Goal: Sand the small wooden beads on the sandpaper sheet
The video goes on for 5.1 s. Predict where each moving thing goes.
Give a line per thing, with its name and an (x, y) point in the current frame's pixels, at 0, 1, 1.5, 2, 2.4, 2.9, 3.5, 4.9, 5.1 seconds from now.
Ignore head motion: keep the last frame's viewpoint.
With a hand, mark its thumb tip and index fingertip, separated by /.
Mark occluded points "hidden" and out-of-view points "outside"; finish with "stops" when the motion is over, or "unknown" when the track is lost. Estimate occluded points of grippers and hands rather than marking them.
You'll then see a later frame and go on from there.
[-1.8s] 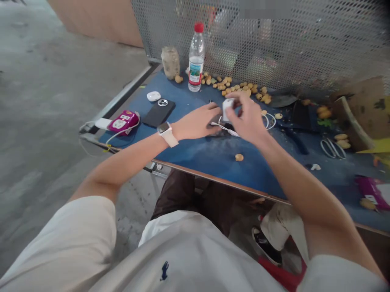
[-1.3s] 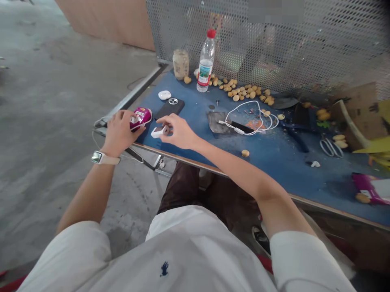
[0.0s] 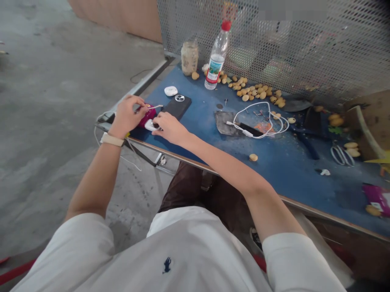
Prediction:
black rotary pen tool: (251, 130) (247, 127) (226, 133) (204, 138) (204, 137) (199, 133) (185, 132) (231, 111) (277, 95)
white USB cable: (262, 118) (265, 113) (239, 120) (217, 122) (217, 121) (214, 120) (212, 118) (202, 123) (216, 118)
left hand: (150, 106)/(144, 110) (171, 118)/(172, 120) (155, 133)/(160, 125) (160, 134)/(161, 128) (160, 133)/(161, 126) (160, 133)/(161, 126) (169, 128)/(171, 114) (184, 132)/(186, 132) (179, 123)/(181, 121)
right hand: (153, 132)/(153, 127) (236, 128)/(238, 129) (201, 123)/(189, 124) (167, 131)/(169, 132) (165, 130)/(168, 134) (162, 131)/(164, 135) (195, 131)/(193, 126) (227, 106)/(225, 101) (281, 87)/(261, 88)

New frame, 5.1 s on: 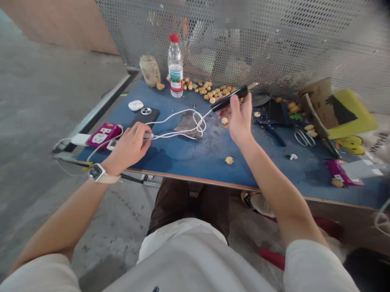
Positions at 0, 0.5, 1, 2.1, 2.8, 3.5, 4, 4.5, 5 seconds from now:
black rotary pen tool: (232, 97) (260, 99) (259, 103) (248, 106) (220, 75) (233, 68) (245, 62) (331, 147) (256, 133)
white USB cable: (186, 126) (189, 128) (194, 141) (200, 131) (184, 109) (195, 117) (184, 116) (209, 188) (229, 194)
left hand: (148, 138)/(151, 135) (164, 145)/(156, 145) (169, 144)/(152, 148) (185, 120)/(164, 122) (180, 89)/(176, 79) (194, 138)/(202, 117) (169, 124)/(178, 108) (194, 203)/(213, 206) (250, 230)/(248, 234)
right hand: (233, 90)/(220, 92) (265, 93)/(239, 93) (244, 95)/(235, 95) (243, 98)/(233, 94) (223, 56)/(219, 66) unknown

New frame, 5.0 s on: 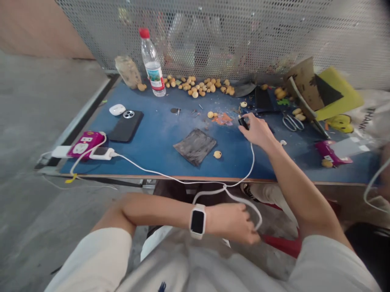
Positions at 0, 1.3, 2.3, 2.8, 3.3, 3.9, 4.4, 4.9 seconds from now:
white USB cable: (222, 187) (223, 175) stops
dark sandpaper sheet: (195, 147) (195, 147) (197, 145) (198, 143) (198, 143) (195, 141) (197, 141) (198, 132)
small wooden bead with hole: (218, 154) (218, 154) (218, 154) (218, 154) (218, 154) (218, 154) (218, 154) (214, 144)
small wooden bead: (210, 114) (210, 114) (210, 114) (211, 115) (227, 106) stops
right hand: (239, 127)/(241, 117) (248, 136)/(239, 134) (211, 154)/(212, 147) (214, 116)/(210, 114) (226, 112)/(226, 106) (203, 128)/(198, 133) unknown

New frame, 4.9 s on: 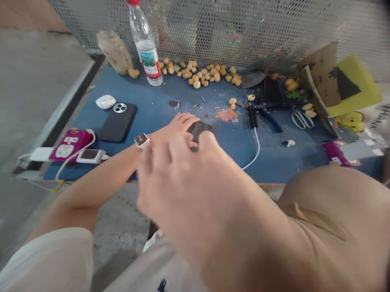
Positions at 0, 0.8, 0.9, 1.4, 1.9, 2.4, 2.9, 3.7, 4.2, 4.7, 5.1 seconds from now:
dark sandpaper sheet: (201, 131) (198, 137) (199, 137) (186, 129) (193, 134) (193, 130) (199, 132) (199, 128) (197, 125) (195, 125) (194, 125)
small wooden bead with hole: (217, 144) (213, 128) (216, 121) (219, 116) (221, 111) (224, 110) (228, 108) (211, 113) (206, 118) (205, 127) (203, 131)
left hand: (196, 145)/(200, 122) (195, 143)/(200, 118) (195, 141)/(200, 117) (173, 117)/(177, 100) (180, 123)/(183, 110) (179, 121)/(183, 109) (184, 123)/(186, 118) (197, 147)/(198, 120) (197, 143)/(194, 119) stops

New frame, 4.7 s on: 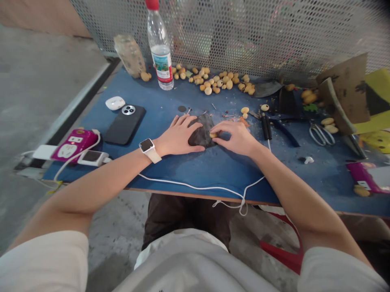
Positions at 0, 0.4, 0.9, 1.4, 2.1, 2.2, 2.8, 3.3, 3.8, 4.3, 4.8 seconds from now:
small wooden bead with hole: (213, 135) (210, 139) (209, 136) (212, 143) (214, 142) (206, 144) (212, 143) (206, 145) (206, 142) (209, 142) (213, 144)
right hand: (213, 138)/(210, 138) (209, 142)/(207, 142) (208, 141)/(208, 141) (207, 146)/(207, 146) (211, 145)/(209, 147) (210, 144)/(206, 147) (211, 145)/(206, 148) (208, 145)/(202, 149) (208, 143)/(202, 147) (210, 143)/(204, 146) (212, 146)/(207, 149)

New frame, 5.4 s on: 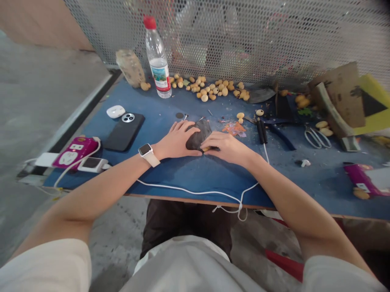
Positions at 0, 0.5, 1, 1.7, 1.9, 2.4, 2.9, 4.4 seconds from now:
small wooden bead with hole: (205, 148) (208, 148) (211, 147) (213, 146) (212, 140) (211, 139) (212, 143) (211, 139)
left hand: (201, 155)/(200, 132) (201, 155)/(200, 132) (201, 154)/(200, 132) (202, 155)/(200, 132) (202, 155)/(200, 132) (202, 155)/(200, 132) (202, 154)/(201, 132) (197, 140)/(195, 119)
right hand: (204, 151)/(201, 153) (207, 150)/(206, 152) (214, 150)/(211, 151) (208, 148)/(209, 146) (209, 144)/(208, 142) (210, 142)/(206, 141) (212, 143)/(206, 143) (208, 141)/(206, 140)

